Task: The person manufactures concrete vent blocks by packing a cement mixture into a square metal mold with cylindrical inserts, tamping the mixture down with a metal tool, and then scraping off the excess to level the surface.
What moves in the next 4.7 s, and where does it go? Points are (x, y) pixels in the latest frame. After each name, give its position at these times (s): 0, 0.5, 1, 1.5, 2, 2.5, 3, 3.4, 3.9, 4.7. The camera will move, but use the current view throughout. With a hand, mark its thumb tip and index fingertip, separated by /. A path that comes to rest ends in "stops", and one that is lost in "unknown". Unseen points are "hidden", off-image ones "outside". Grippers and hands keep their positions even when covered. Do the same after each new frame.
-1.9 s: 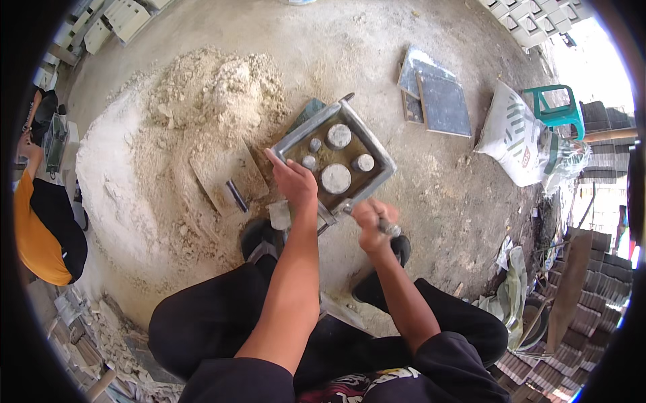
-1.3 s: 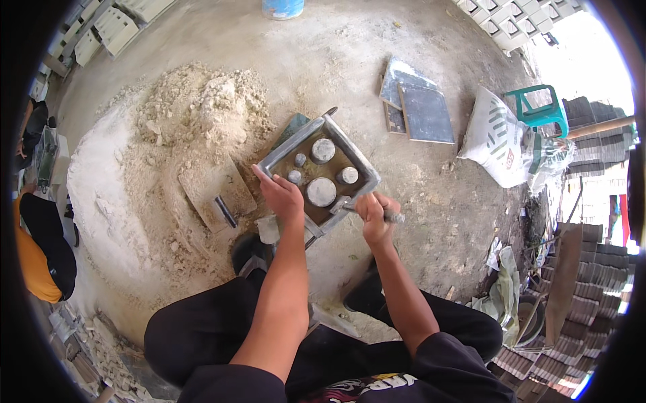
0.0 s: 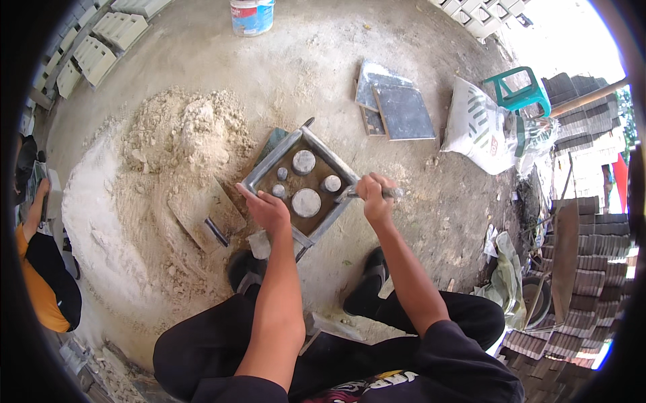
metal tamping hammer: (370, 193) (349, 203) (355, 218) (386, 189) (360, 180) (360, 170) (339, 128) (313, 114) (321, 122) (337, 145)
right hand: (369, 177)/(371, 195) (338, 182)/(345, 203) (341, 201)/(349, 223) (424, 167)/(407, 184) (361, 158)/(359, 177) (368, 146)/(357, 168) (331, 100)/(327, 123) (309, 92)/(313, 118) (316, 99)/(319, 126) (330, 117)/(332, 142)

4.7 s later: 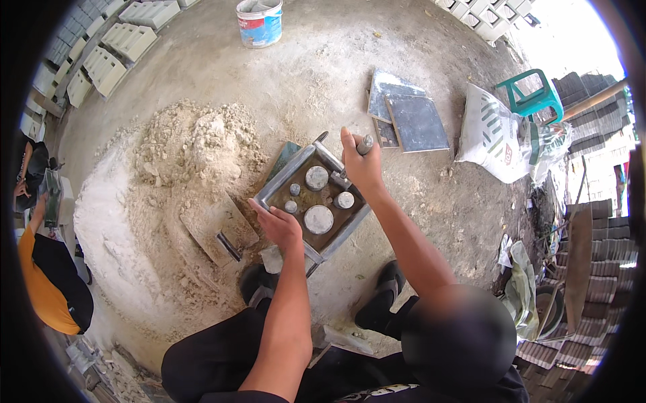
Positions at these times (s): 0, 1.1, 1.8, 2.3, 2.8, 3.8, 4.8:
metal tamping hammer: (353, 161) (326, 131) (364, 180) (381, 191) (383, 204) (375, 230) (355, 251)
right hand: (346, 133)/(349, 158) (313, 108)/(321, 135) (354, 158)/(360, 180) (384, 163)/(379, 185) (393, 184)/(380, 202) (384, 209)/(375, 230) (360, 230)/(352, 252)

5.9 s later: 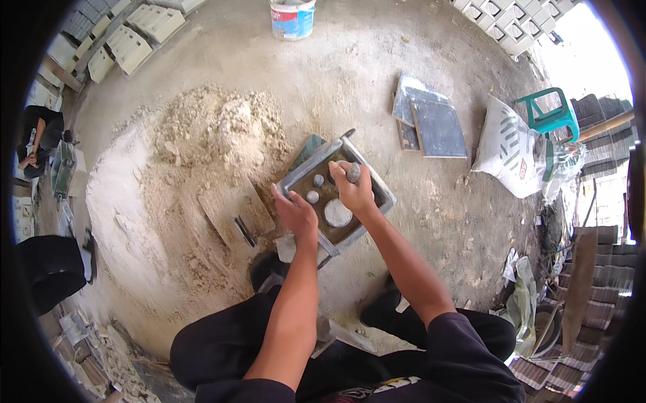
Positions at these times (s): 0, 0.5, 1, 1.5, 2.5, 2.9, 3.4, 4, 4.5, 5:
metal tamping hammer: (346, 176) (351, 185) (342, 186) (331, 177) (331, 196) (345, 184) (330, 171) (355, 181) (349, 156) (344, 167)
left hand: (291, 190)/(276, 184) (275, 175)/(272, 180) stops
right hand: (338, 164)/(343, 182) (335, 168)/(349, 186) (322, 189)/(344, 192) (313, 161)/(327, 185) (315, 185)/(331, 200) (356, 149)/(355, 180) (323, 141)/(326, 162) (365, 154)/(359, 174) (350, 129)/(345, 149) (341, 137)/(340, 164)

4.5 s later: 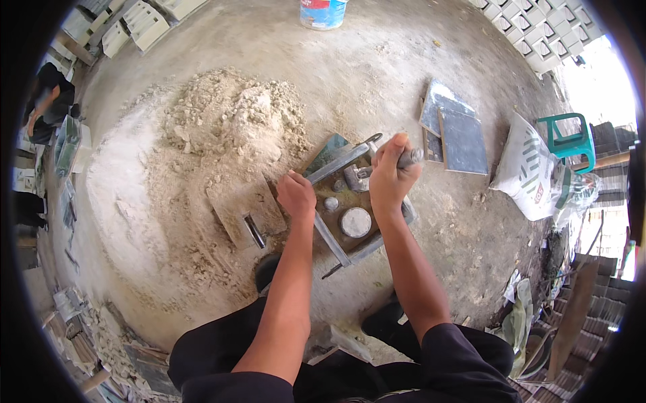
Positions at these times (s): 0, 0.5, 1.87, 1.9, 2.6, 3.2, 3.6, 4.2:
metal tamping hammer: (383, 166) (376, 177) (412, 189) (407, 190) (419, 167) (377, 150) (382, 152) (356, 160)
right hand: (387, 137)/(378, 157) (377, 144)/(371, 173) (422, 166)/(417, 189) (416, 167)/(412, 188) (441, 135)/(427, 163) (377, 130)/(388, 149) (367, 135)/(383, 155) (342, 140)/(355, 159)

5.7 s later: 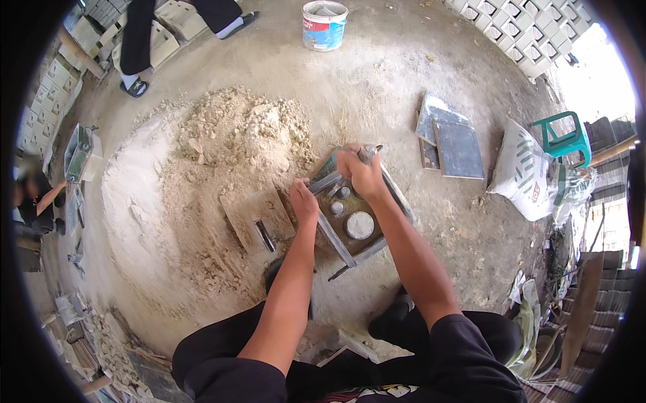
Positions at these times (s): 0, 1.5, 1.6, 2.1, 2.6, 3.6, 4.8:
metal tamping hammer: (353, 169) (387, 221) (393, 216) (419, 243) (379, 250) (350, 218) (365, 214)
left hand: (298, 180)/(308, 180) (308, 224)/(291, 203) (324, 235)/(315, 218) (323, 209)/(315, 207) (326, 220)/(326, 223) (324, 220)/(322, 222) (327, 219)/(327, 218)
right hand: (339, 154)/(350, 170) (393, 182)/(381, 210) (394, 183)/(387, 213) (458, 190)/(430, 220) (376, 224)/(372, 241) (346, 187)/(343, 205) (369, 181)/(359, 200)

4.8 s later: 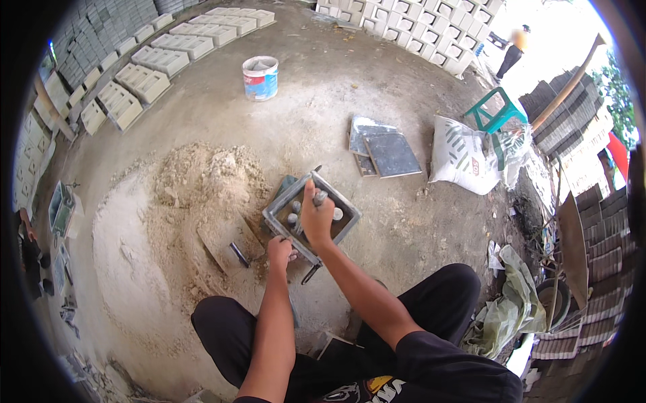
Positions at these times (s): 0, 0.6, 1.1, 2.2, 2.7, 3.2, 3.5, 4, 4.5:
metal tamping hammer: (311, 212) (317, 196) (310, 209) (311, 233) (323, 235) (324, 240) (316, 231) (302, 213) (288, 199)
left hand: (290, 235)/(290, 236) (290, 237)/(270, 223) (295, 233)/(271, 215) stops
right hand: (307, 184)/(304, 203) (314, 172)/(315, 191) (307, 184)/(307, 200) (303, 222)/(314, 236) (314, 219)/(319, 232) (310, 230)/(323, 241) (305, 217)/(314, 233) (295, 199)/(299, 214) (275, 174)/(280, 188)

